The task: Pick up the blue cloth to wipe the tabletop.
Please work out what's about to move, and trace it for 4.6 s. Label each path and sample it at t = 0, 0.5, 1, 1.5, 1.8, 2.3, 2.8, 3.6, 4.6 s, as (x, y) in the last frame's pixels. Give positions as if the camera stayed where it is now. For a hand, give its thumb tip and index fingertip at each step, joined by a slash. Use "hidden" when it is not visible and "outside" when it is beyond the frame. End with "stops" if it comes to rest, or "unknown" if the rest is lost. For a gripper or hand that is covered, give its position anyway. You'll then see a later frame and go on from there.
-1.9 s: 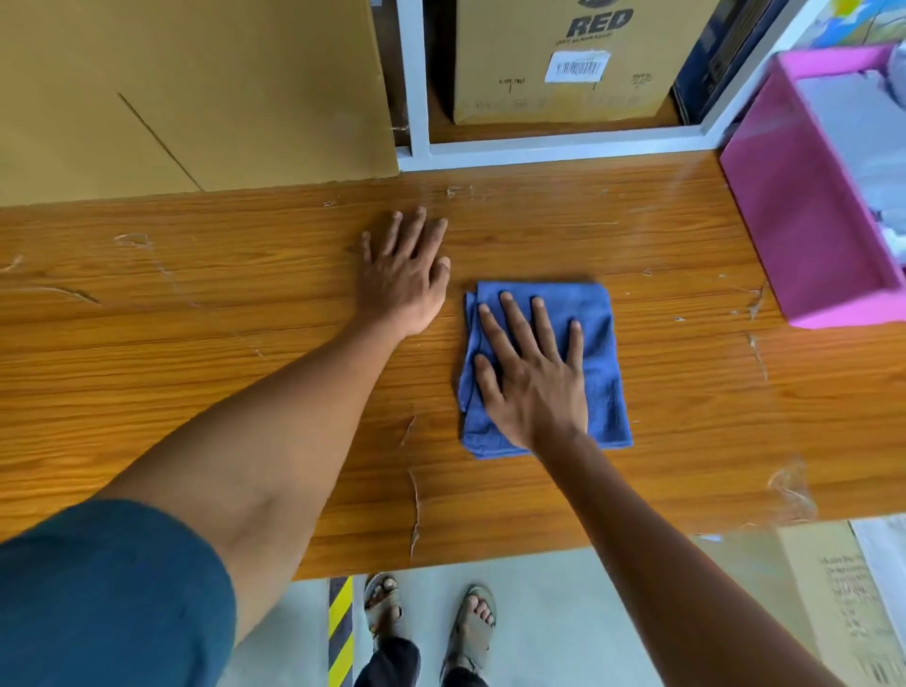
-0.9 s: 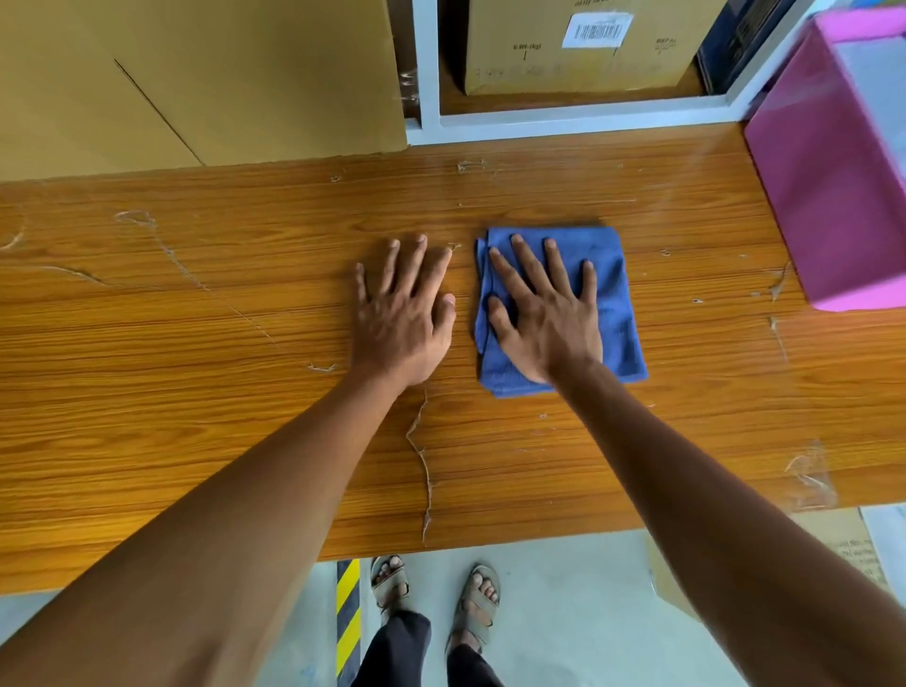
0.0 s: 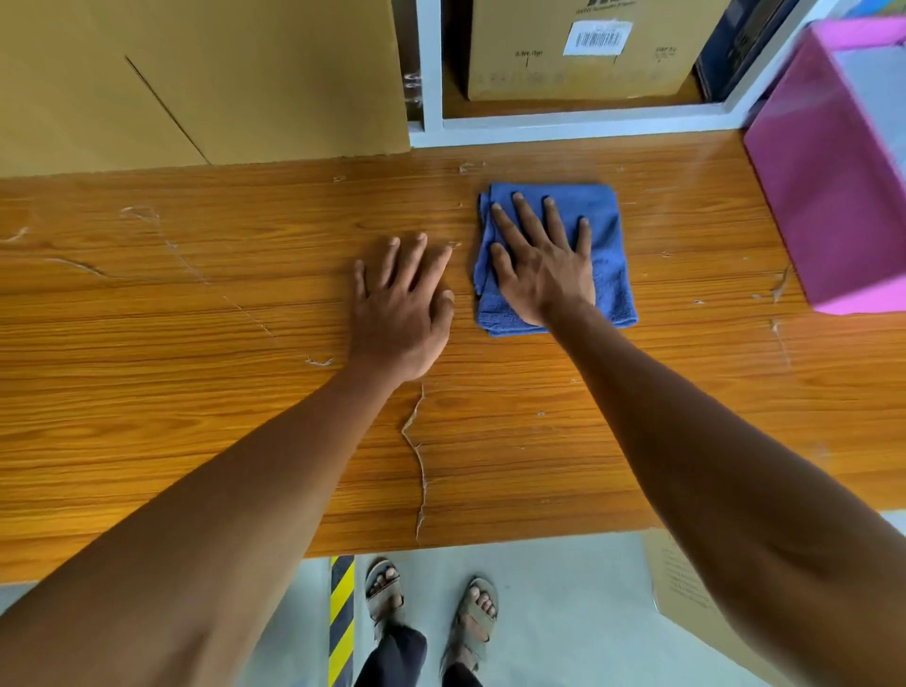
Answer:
blue cloth: (555, 258) (579, 444) (563, 415) (556, 331) (560, 408) (556, 449) (586, 472) (663, 394) (653, 430)
left hand: (444, 287)/(441, 243) (450, 346)/(435, 299) (446, 341)/(433, 294) (447, 345)/(434, 298) (448, 346)/(435, 299) (449, 345)/(432, 296) (451, 351)/(432, 302) (539, 370)/(511, 321) (544, 365)/(515, 317)
right hand: (497, 244)/(506, 204) (514, 431)/(520, 373) (501, 406)/(510, 350) (497, 325)/(507, 276) (492, 402)/(502, 345) (490, 439)/(503, 379) (521, 460)/(534, 396) (595, 385)/(603, 328) (588, 426)/(595, 365)

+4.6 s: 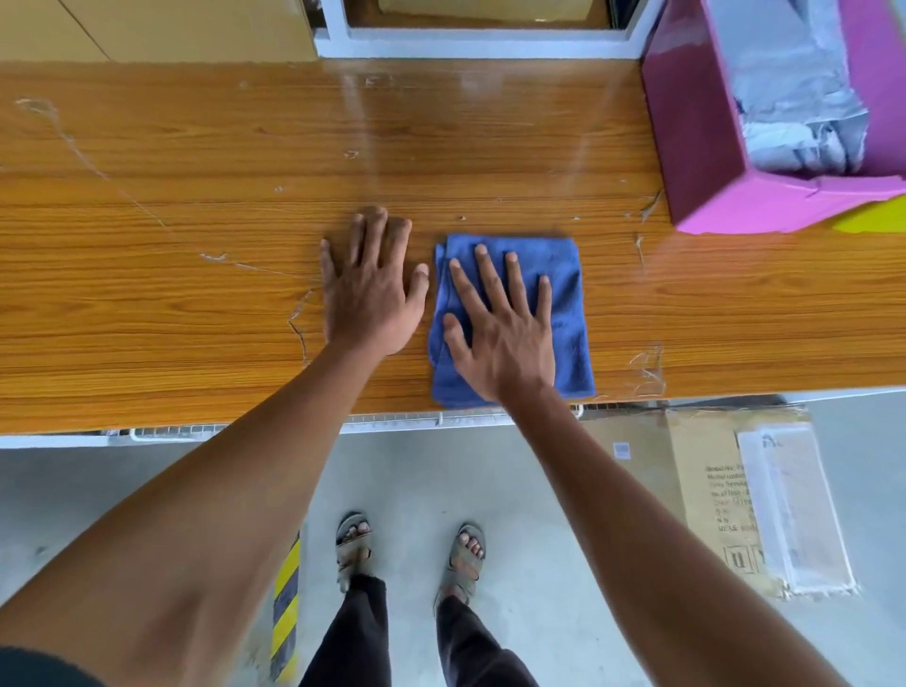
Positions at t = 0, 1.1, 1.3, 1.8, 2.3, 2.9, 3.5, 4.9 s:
blue cloth: (511, 320) (496, 157) (492, 217) (486, 159) (470, 115) (462, 106) (466, 113) (542, 211)
left hand: (420, 261)/(400, 219) (397, 170)/(379, 133) (400, 170)/(381, 134) (397, 170)/(380, 132) (391, 168)/(378, 132) (389, 169)/(375, 130) (391, 168)/(375, 129) (433, 163)/(424, 126)
right hand: (453, 315)/(467, 262) (443, 141)/(461, 104) (440, 207)/(455, 166) (433, 151)/(447, 112) (416, 107)/(424, 72) (407, 97)/(412, 63) (410, 105)/(416, 72) (486, 199)/(497, 157)

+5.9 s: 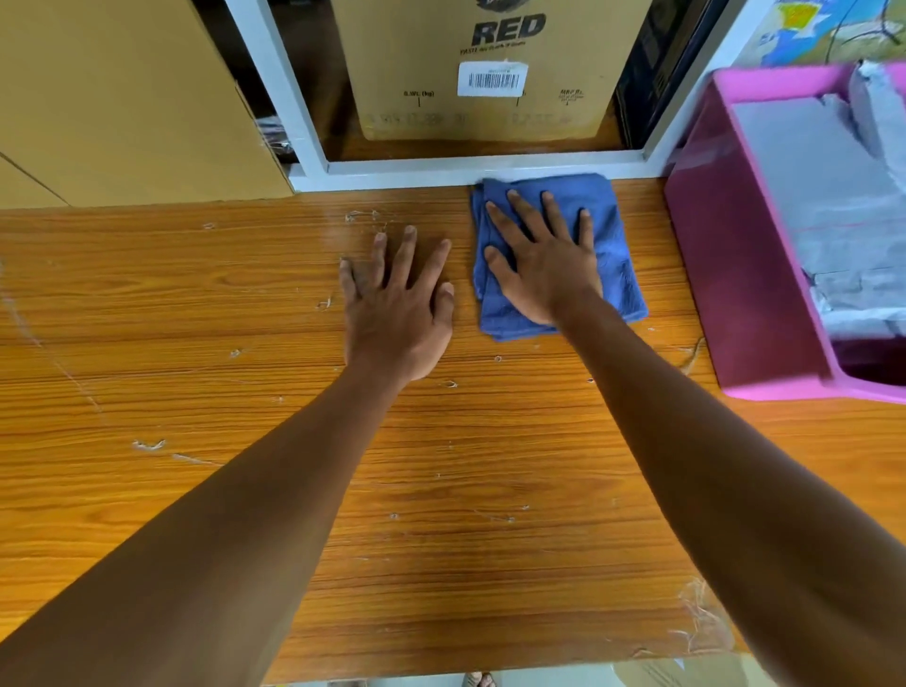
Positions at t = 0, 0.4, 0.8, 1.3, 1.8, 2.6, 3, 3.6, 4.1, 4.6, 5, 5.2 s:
blue cloth: (555, 255) (565, 247) (575, 271) (567, 269) (588, 261) (617, 260) (612, 282) (605, 245) (593, 249) (603, 249) (604, 248) (597, 327)
right hand: (492, 247)/(499, 203) (502, 236)/(512, 193) (510, 256)/(526, 209) (500, 255)/(515, 210) (519, 250)/(534, 204) (542, 252)/(562, 204) (539, 274)/(562, 221) (552, 220)/(618, 190) (534, 231)/(582, 191) (546, 236)/(609, 197) (546, 238)/(605, 199) (532, 315)/(591, 266)

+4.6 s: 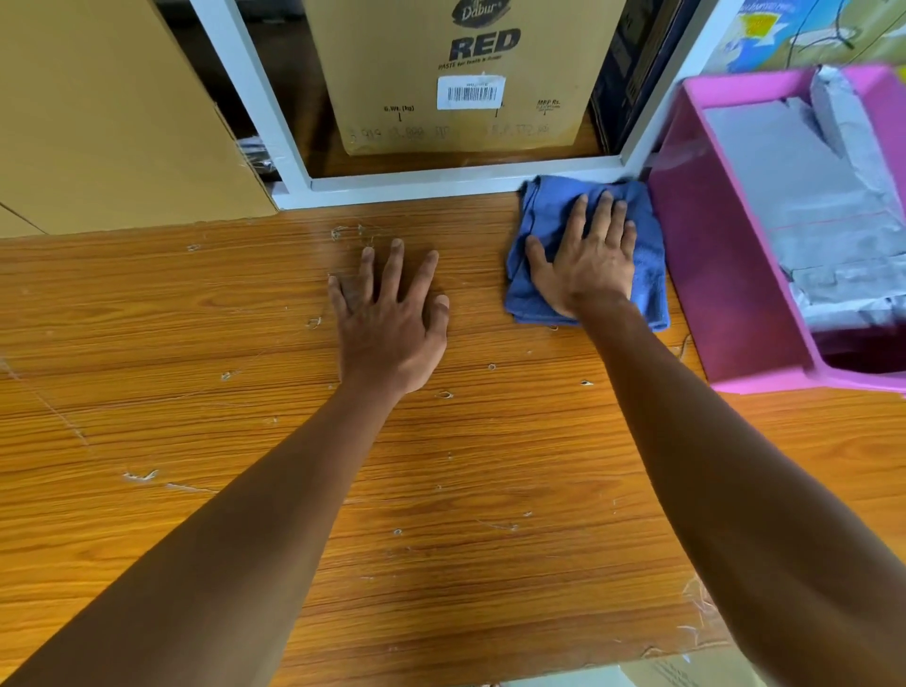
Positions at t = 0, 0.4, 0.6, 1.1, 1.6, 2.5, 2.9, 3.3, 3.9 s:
blue cloth: (587, 252) (588, 251) (587, 329) (608, 432) (606, 314) (608, 341) (572, 350) (576, 534) (569, 547)
left hand: (438, 294)/(425, 249) (440, 293)/(427, 250) (444, 292)/(426, 247) (458, 346)/(437, 295) (466, 378)/(450, 323) (470, 378)/(452, 323) (457, 367)/(451, 321) (450, 447)/(446, 390) (450, 444)/(438, 387)
right hand: (531, 242)/(591, 202) (532, 244)/(587, 204) (523, 320)/(577, 269) (535, 426)/(589, 361) (544, 312)/(585, 261) (561, 328)/(577, 280) (523, 348)/(538, 294) (515, 528)/(536, 452) (505, 543)/(529, 467)

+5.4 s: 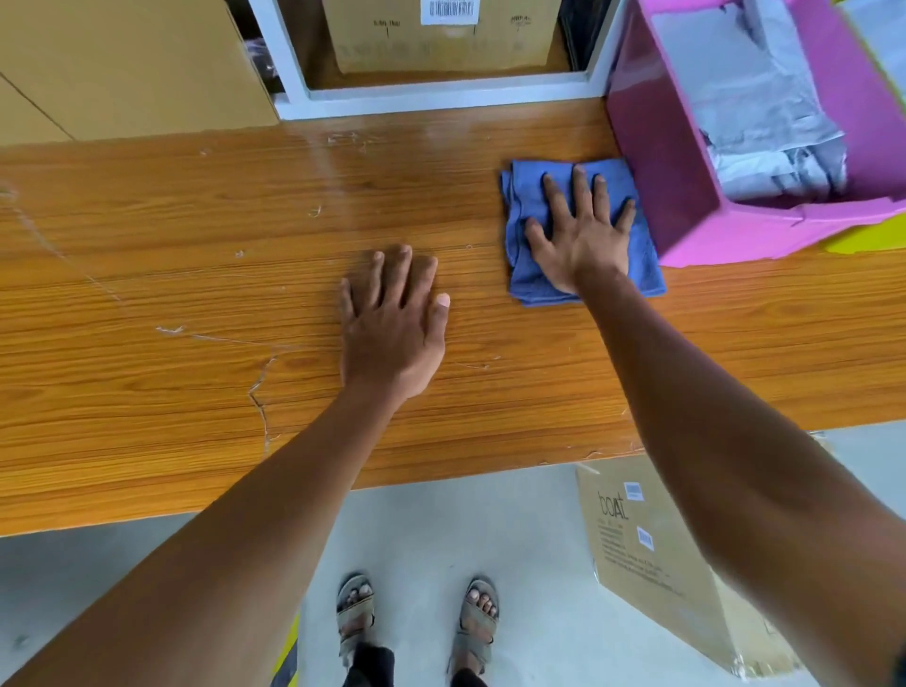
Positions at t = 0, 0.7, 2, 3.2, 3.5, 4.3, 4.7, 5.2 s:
blue cloth: (580, 231) (595, 297) (447, 378) (328, 391) (392, 413) (397, 479) (415, 560) (431, 592)
left hand: (436, 293)/(425, 255) (439, 296)/(424, 257) (512, 378)/(495, 320) (376, 355)/(327, 323) (449, 409)/(432, 352) (322, 538)/(343, 541) (319, 549)/(322, 530) (357, 599)/(372, 546)
right hand: (532, 223)/(553, 181) (544, 290)/(563, 243) (539, 324)/(542, 279) (506, 330)/(525, 282) (465, 404)/(461, 344) (487, 498)/(459, 492) (493, 508)/(461, 483) (494, 569)/(462, 520)

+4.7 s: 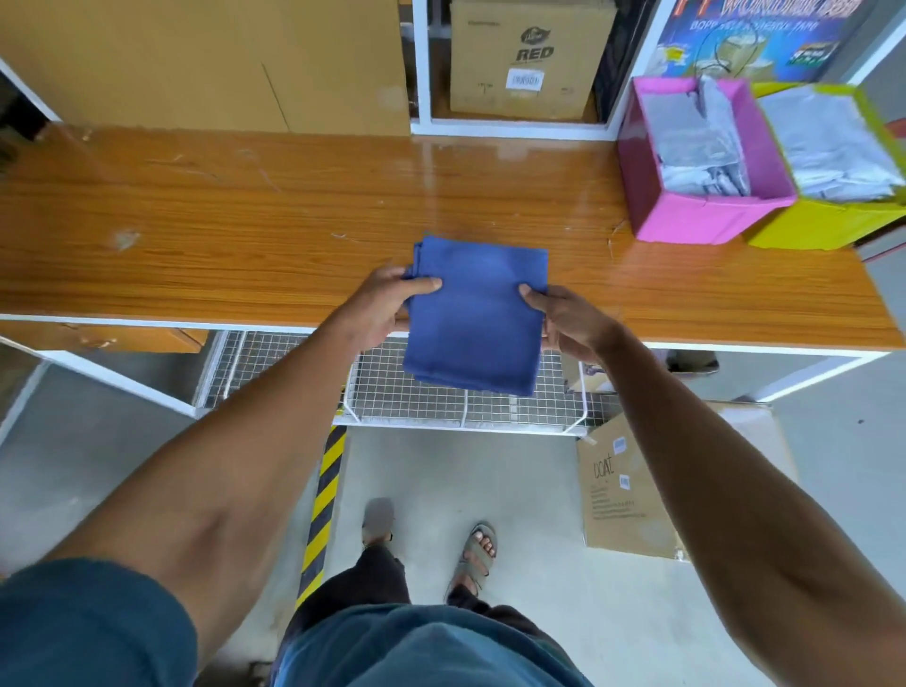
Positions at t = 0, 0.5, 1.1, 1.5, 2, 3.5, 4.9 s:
blue cloth: (477, 314) (484, 327) (501, 307) (515, 306) (566, 290) (799, 462) (754, 475)
left hand: (440, 288)/(441, 283) (451, 317)/(458, 306) (438, 294)/(473, 285) (444, 290)/(482, 284) (526, 278)/(545, 273) (783, 429)/(800, 442) (743, 442)/(737, 449)
right hand: (518, 291)/(502, 295) (515, 312)/(502, 297) (553, 301)/(544, 292) (581, 293)/(570, 285) (610, 299)/(607, 267) (809, 509)/(808, 496) (773, 504)/(775, 509)

